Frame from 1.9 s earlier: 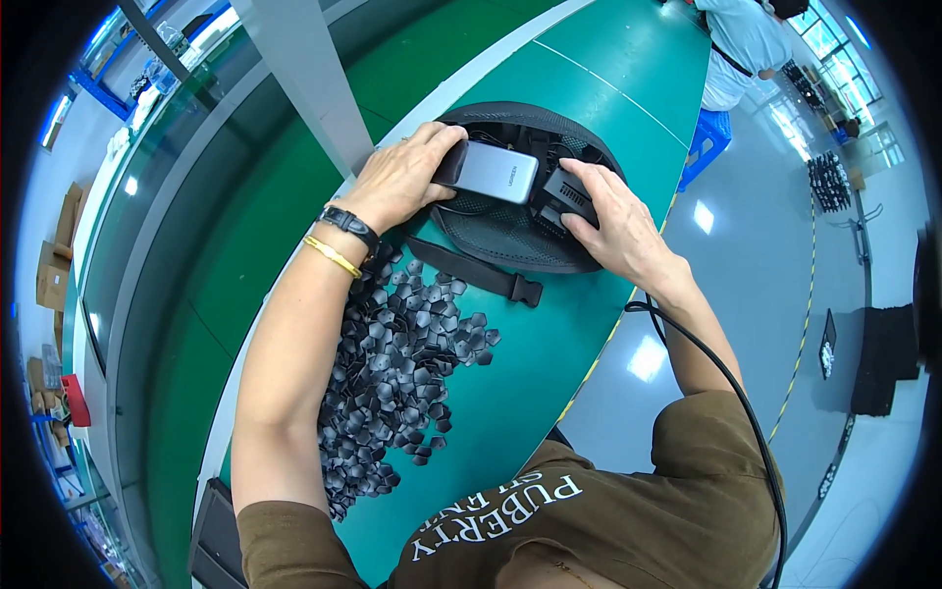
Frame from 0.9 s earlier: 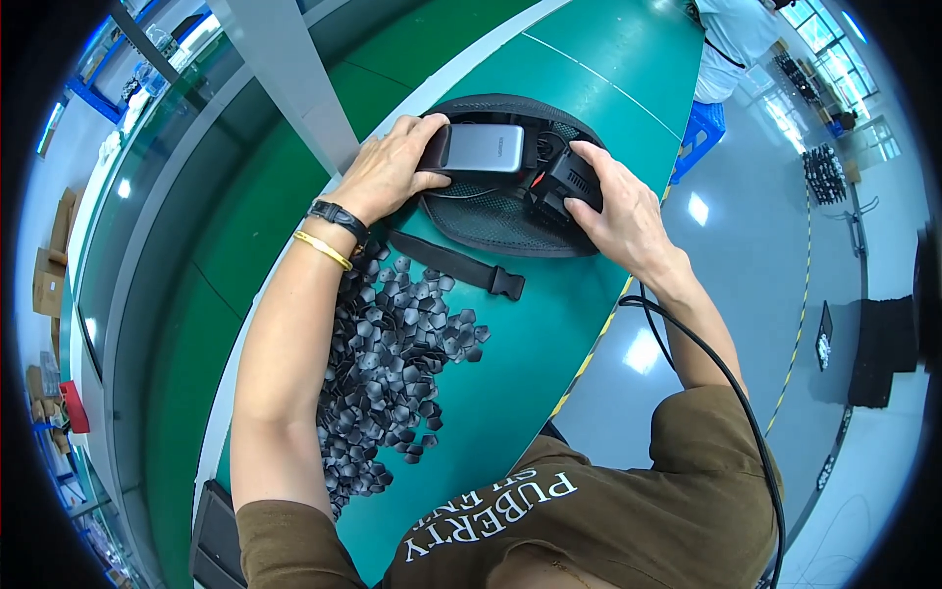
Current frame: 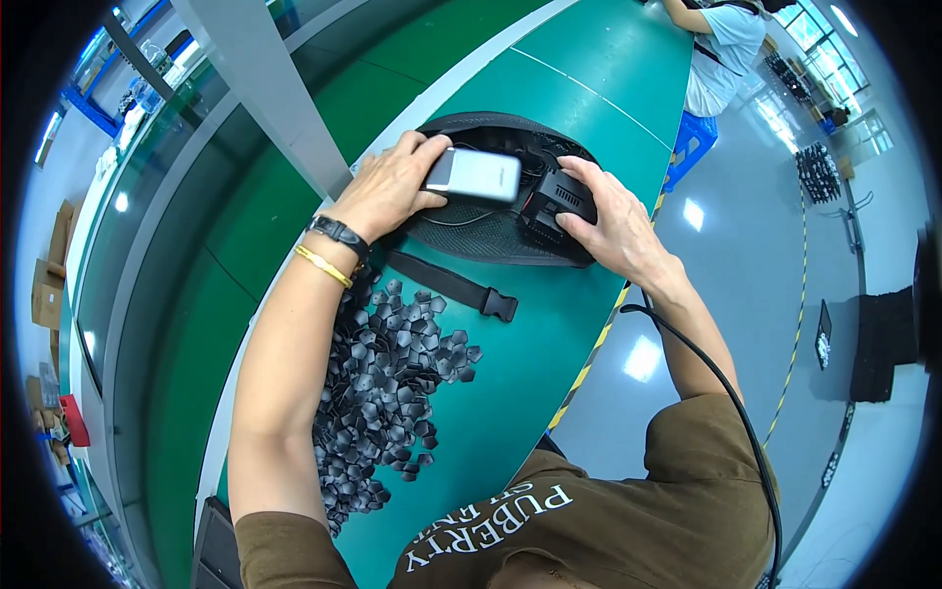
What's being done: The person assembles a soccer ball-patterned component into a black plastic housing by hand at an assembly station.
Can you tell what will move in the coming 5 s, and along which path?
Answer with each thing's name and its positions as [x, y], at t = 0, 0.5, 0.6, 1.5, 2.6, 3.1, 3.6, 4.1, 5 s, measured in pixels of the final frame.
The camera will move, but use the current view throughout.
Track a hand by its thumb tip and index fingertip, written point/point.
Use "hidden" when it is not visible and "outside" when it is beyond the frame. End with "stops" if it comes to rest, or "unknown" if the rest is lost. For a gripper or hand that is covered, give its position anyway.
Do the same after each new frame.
black mesh waist bag: [500, 194] [500, 194] [500, 194] [510, 210] [497, 208] [497, 214] [500, 213] [503, 217] [523, 210]
left hand: [437, 200]/[444, 149] [457, 218]/[459, 170] [456, 245]/[465, 206] [471, 182]/[473, 175] [527, 234]/[517, 225] [501, 208]/[493, 204] [501, 197]/[496, 191] [494, 186]/[497, 187] [507, 184]/[507, 184]
right hand: [570, 219]/[562, 165] [574, 201]/[572, 152] [580, 188]/[581, 139] [550, 168]/[547, 169] [546, 203]/[536, 200] [539, 207]/[526, 207] [529, 208]/[536, 208] [535, 212]/[540, 207] [525, 196]/[531, 184]

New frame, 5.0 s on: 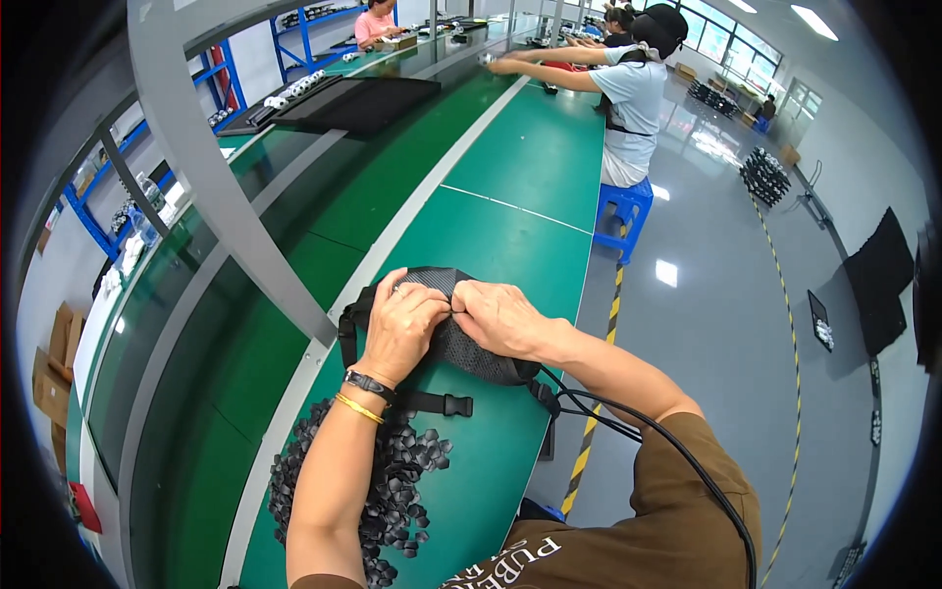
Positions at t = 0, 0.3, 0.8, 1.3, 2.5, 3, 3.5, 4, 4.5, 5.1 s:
black mesh waist bag: [453, 327] [448, 329] [439, 336] [435, 331] [441, 316] [439, 318] [443, 319] [447, 321] stops
left hand: [443, 309]/[443, 309] [439, 314]/[439, 314] [436, 317]/[433, 319] [371, 378]/[364, 362] [276, 558]/[272, 551] [280, 558]/[278, 552] [284, 556]/[282, 549] [282, 556]/[282, 549] [267, 566]/[266, 557] [264, 580]/[258, 569]
right hand: [461, 314]/[462, 305] [460, 315]/[464, 305] [452, 323]/[454, 313] [462, 307]/[466, 304] [468, 303]/[472, 297] [469, 299]/[472, 295] [477, 290]/[475, 286] [482, 287]/[475, 276] [526, 287]/[524, 278] [661, 442]/[664, 450]

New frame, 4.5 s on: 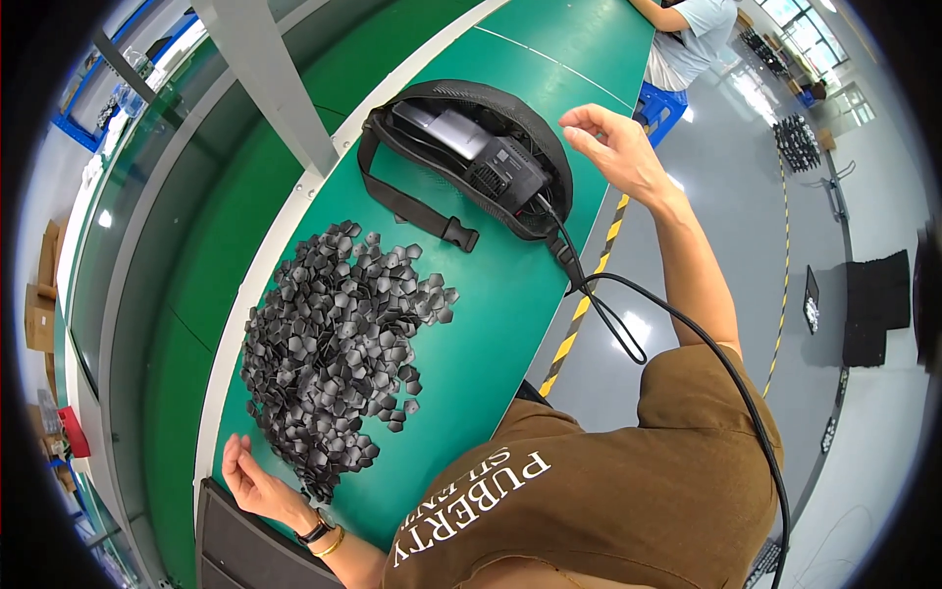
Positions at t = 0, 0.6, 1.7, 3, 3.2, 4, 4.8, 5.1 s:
left hand: [240, 452]/[239, 441] [237, 470]/[231, 456] [234, 478]/[228, 470] [242, 496]/[233, 487] stops
right hand: [568, 136]/[565, 127] [650, 347]/[650, 356] outside outside outside outside outside outside

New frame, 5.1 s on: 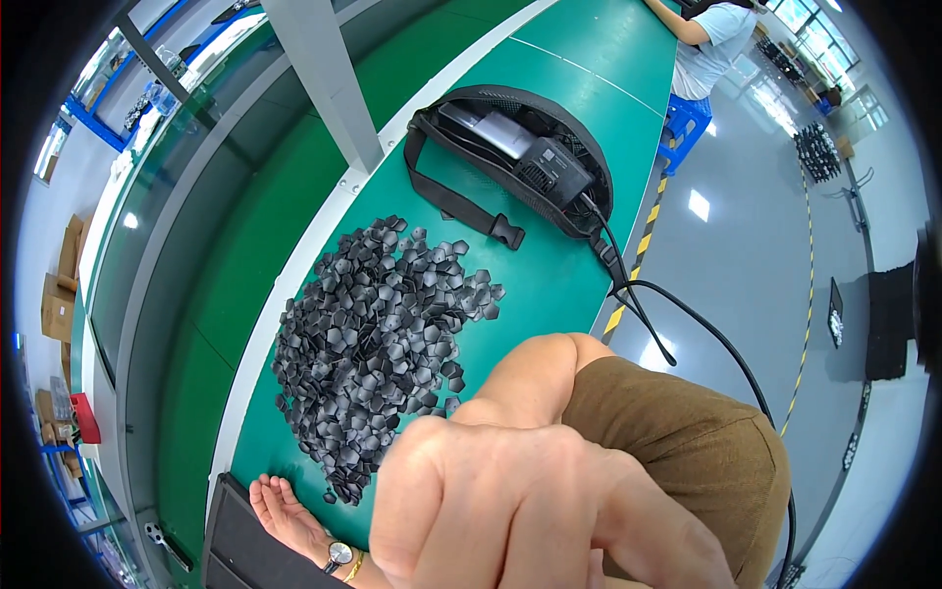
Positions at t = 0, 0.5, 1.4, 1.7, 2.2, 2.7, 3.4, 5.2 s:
right hand: outside outside outside outside outside [571, 217]/[567, 197] [606, 197]/[610, 197] [564, 188]/[574, 162]

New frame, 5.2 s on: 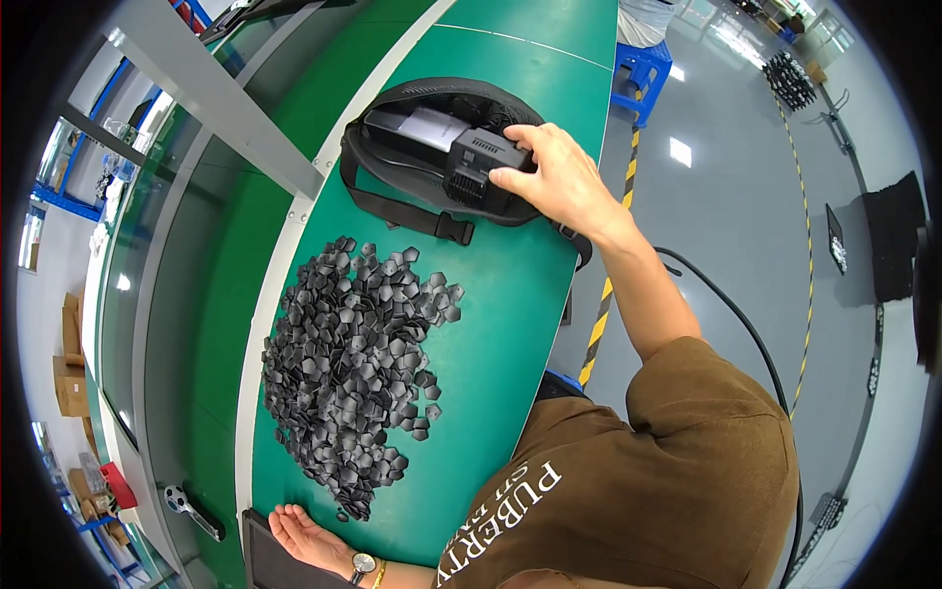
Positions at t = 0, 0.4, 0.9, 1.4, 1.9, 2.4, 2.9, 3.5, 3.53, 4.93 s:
black vented electronic box: [484, 163] [477, 182] [476, 155] [473, 168] stops
soccer-ball handheld fan with black handle: [191, 511] [191, 511] [191, 511] [191, 511] [182, 462] [177, 448] [175, 445] [171, 420] [171, 419] [162, 430]
right hand: [508, 170]/[516, 139] [500, 214]/[498, 165] [503, 167]/[500, 131] [328, 364]/[306, 371] [411, 480]/[399, 496] [436, 487]/[427, 505] [463, 518]/[447, 536] [461, 507]/[439, 531] [461, 506]/[438, 531] [458, 519]/[442, 538]

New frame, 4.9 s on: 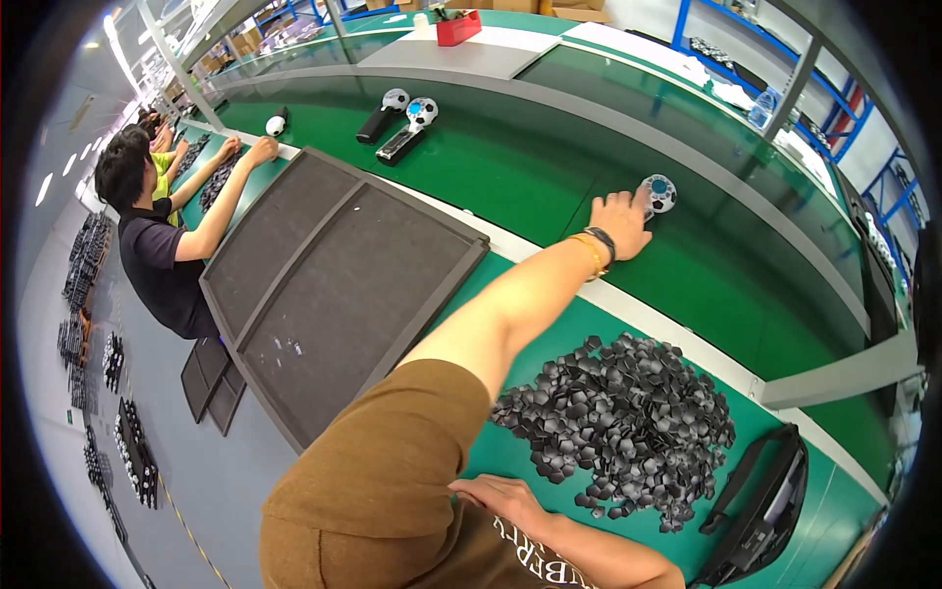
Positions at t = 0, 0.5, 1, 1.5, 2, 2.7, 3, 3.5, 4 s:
soccer-ball handheld fan with black handle: [648, 206] [678, 205] stops
soccer-ball handheld fan with black handle: [408, 130] [408, 130] [446, 127] [510, 155] [548, 155] [602, 193] stops
soccer-ball handheld fan with black handle: [381, 116] [381, 116] [381, 116] [381, 116] [381, 116] [447, 123] [455, 124] [482, 135] [522, 198]
left hand: [642, 229]/[638, 186] [466, 168]/[449, 142] [437, 157]/[426, 136] [474, 153]/[504, 164] [536, 183]/[539, 157] [457, 156]/[435, 130] [466, 161]/[442, 135] [479, 162]/[489, 169] [458, 209]/[499, 223]
right hand: [468, 499]/[452, 483] [466, 493]/[455, 482] [427, 462]/[411, 441] [429, 467]/[410, 443] [429, 466]/[411, 444] [435, 458]/[418, 446] [436, 461]/[420, 444] [430, 450]/[420, 440] [426, 447]/[418, 437]

